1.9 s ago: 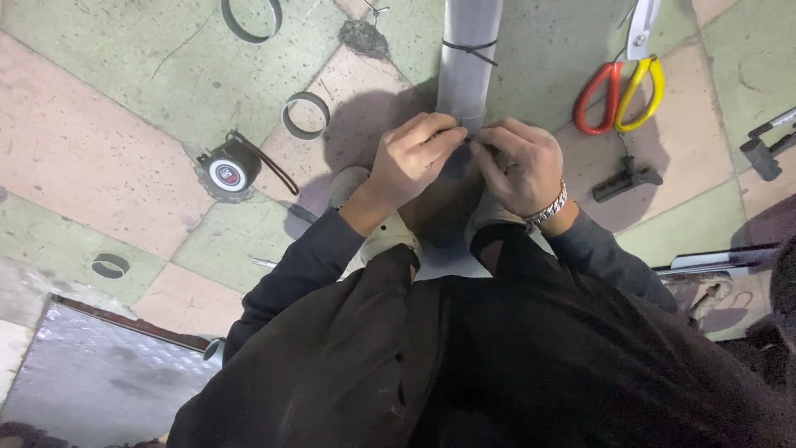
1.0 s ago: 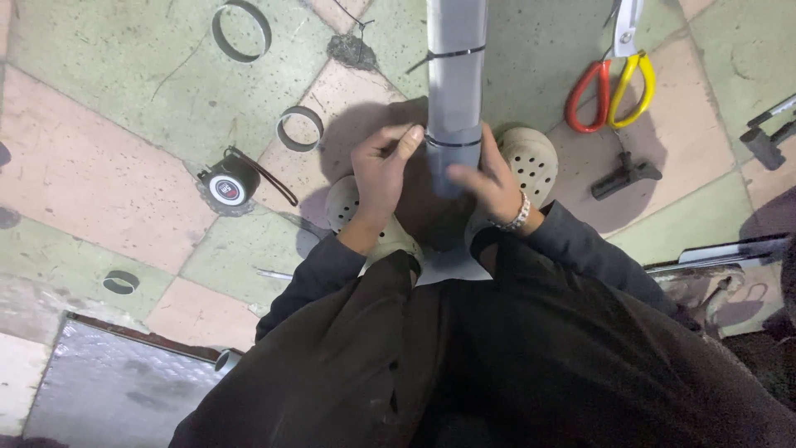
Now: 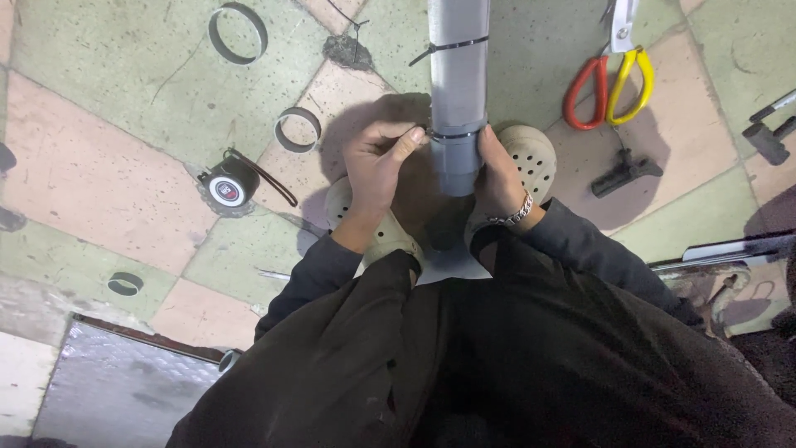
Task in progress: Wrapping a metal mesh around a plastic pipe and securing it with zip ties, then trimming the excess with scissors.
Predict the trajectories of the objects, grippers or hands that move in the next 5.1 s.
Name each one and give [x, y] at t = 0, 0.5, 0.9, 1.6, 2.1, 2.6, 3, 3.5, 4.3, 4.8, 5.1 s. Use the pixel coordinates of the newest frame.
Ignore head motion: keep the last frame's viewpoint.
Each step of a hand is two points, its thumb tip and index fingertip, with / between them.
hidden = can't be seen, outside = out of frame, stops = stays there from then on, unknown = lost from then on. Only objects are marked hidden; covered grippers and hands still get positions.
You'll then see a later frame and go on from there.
gray plastic pipe wrapped in metal mesh with black zip ties: [459, 56] [458, 54] [462, 55] [474, 61] [464, 60] [459, 63] [457, 65] [456, 40] [445, 44] [451, 46] [469, 49]
left hand: [418, 131]/[413, 124] [422, 130]/[413, 130] [420, 131]/[416, 136] [424, 130]/[424, 133] [432, 134]/[428, 131] [449, 147]/[427, 136] [450, 145]/[425, 136] [436, 131]/[430, 115] [444, 127]/[446, 113] [468, 143]/[442, 127] [405, 149]/[397, 128]
right hand: [491, 141]/[464, 115] [491, 136]/[450, 123] [489, 134]/[453, 118] [506, 138]/[466, 125] [497, 130]/[469, 111] [486, 143]/[466, 115] [483, 145]/[468, 116] [436, 166]/[496, 105] [433, 165]/[485, 115] [436, 173]/[487, 108] [487, 129]/[469, 128]

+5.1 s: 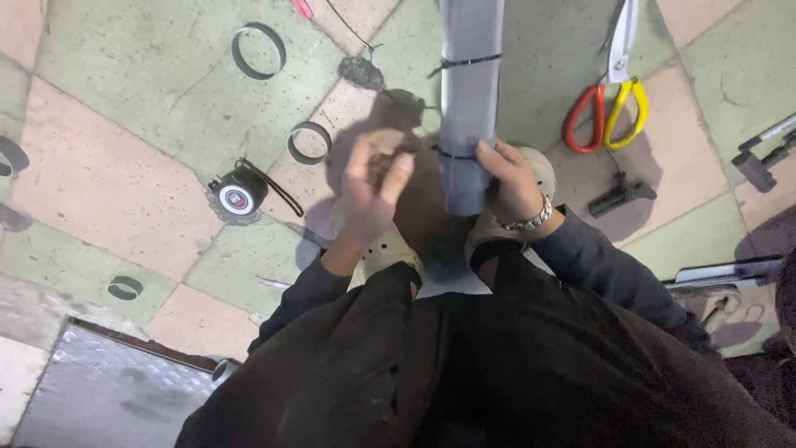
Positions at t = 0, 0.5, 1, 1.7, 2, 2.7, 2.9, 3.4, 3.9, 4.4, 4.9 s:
gray plastic pipe wrapped in metal mesh with black zip ties: [470, 72] [491, 94] [717, 117] [754, 135] [794, 119] outside outside [554, 109] [538, 147] [531, 157] [533, 159]
scissors with red and yellow handles: [614, 82] [614, 82] [614, 82] [614, 82] [614, 82] [614, 82] [614, 82] [614, 82] [614, 82] [614, 82] [709, 211]
left hand: [410, 161]/[403, 142] [487, 227]/[508, 175] [679, 240]/[694, 243] [761, 256]/[776, 274] [760, 235]/[765, 259] [773, 190]/[786, 202] outside [541, 261]/[534, 212] [513, 216]/[508, 232] [512, 218]/[505, 235] [499, 217]/[497, 211]
right hand: [486, 145]/[470, 144] [552, 178]/[509, 189] [658, 310]/[666, 267] [618, 360]/[624, 360] [641, 333]/[647, 327] [684, 295]/[688, 264] [702, 279]/[694, 274] [558, 252]/[606, 194] [495, 231]/[541, 190] [512, 237]/[554, 192] [626, 200]/[683, 166]

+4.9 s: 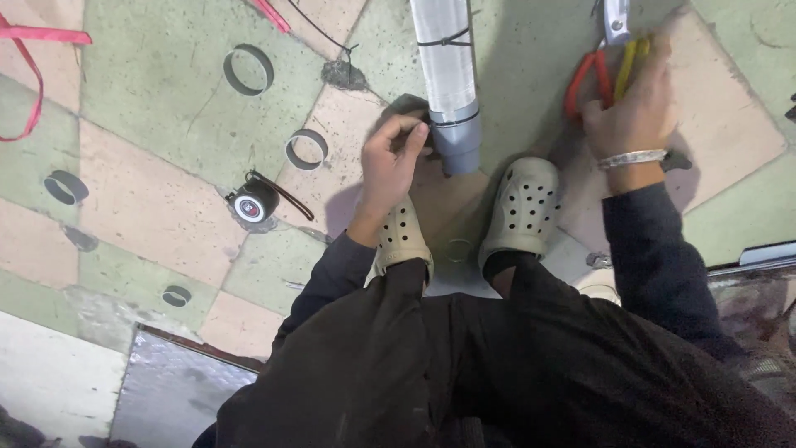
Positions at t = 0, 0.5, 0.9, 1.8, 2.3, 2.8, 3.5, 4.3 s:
gray plastic pipe wrapped in metal mesh with black zip ties: [444, 50] [459, 38] [454, 37] [455, 33] [464, 29] [464, 29] [473, 37] [479, 50]
scissors with red and yellow handles: [616, 45] [493, 195] [481, 186] [462, 186] [471, 196] [578, 92] [607, 74] [607, 74]
left hand: [424, 130]/[426, 125] [434, 110]/[437, 114] [431, 107]/[435, 114] [429, 105]/[434, 118] [413, 100]/[420, 113] [459, 46]/[447, 8] [463, 57]/[467, 48] [464, 78]/[463, 78]
right hand: [605, 102]/[662, 37] [491, 209]/[475, 195] [463, 187]/[471, 200] [445, 179]/[449, 193] [449, 191]/[456, 190] [565, 112]/[591, 80] [453, 122]/[468, 62] [469, 78]/[462, 58]

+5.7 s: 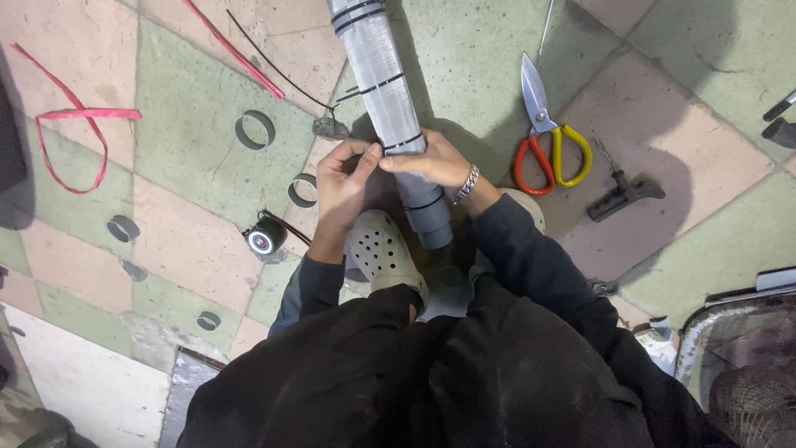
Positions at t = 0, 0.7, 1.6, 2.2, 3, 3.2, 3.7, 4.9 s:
scissors with red and yellow handles: [545, 129] [545, 129] [545, 129] [545, 129] [545, 129] [545, 129] [545, 129] [430, 202]
left hand: [375, 146]/[376, 153] [375, 146]/[378, 152] [378, 145]/[379, 157] [392, 148]/[388, 162] [377, 142]/[375, 158] stops
right hand: [377, 168]/[388, 150] [387, 149]/[397, 113] [390, 145]/[409, 94] [380, 153]/[402, 123] [406, 138]/[406, 123] [415, 119]/[405, 113] [475, 141]/[480, 121] [425, 210]/[434, 229]

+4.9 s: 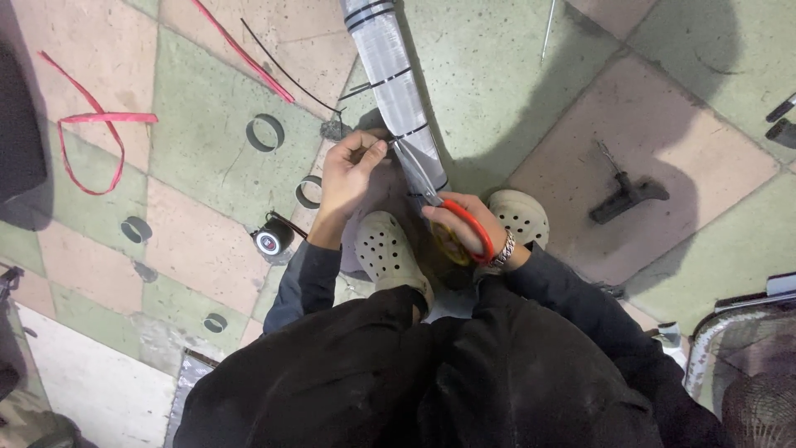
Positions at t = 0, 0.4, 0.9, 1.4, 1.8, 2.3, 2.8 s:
gray plastic pipe wrapped in metal mesh with black zip ties: [404, 116] [406, 116] [405, 115] [410, 112] [410, 112] [421, 132] [432, 125]
scissors with red and yellow handles: [435, 200] [434, 198] [433, 201] [491, 145] [521, 116] stops
left hand: [388, 140]/[388, 150] [385, 142]/[384, 153] [384, 144]/[383, 153] [363, 104]/[349, 104] [370, 90]/[374, 99] [404, 85]/[396, 101] [398, 82]/[394, 95]
right hand: [430, 206]/[439, 225] [424, 202]/[437, 221] [418, 208]/[434, 225] [484, 174]/[499, 147] [439, 142]/[484, 72] [397, 83]/[427, 47] [394, 85]/[423, 45]

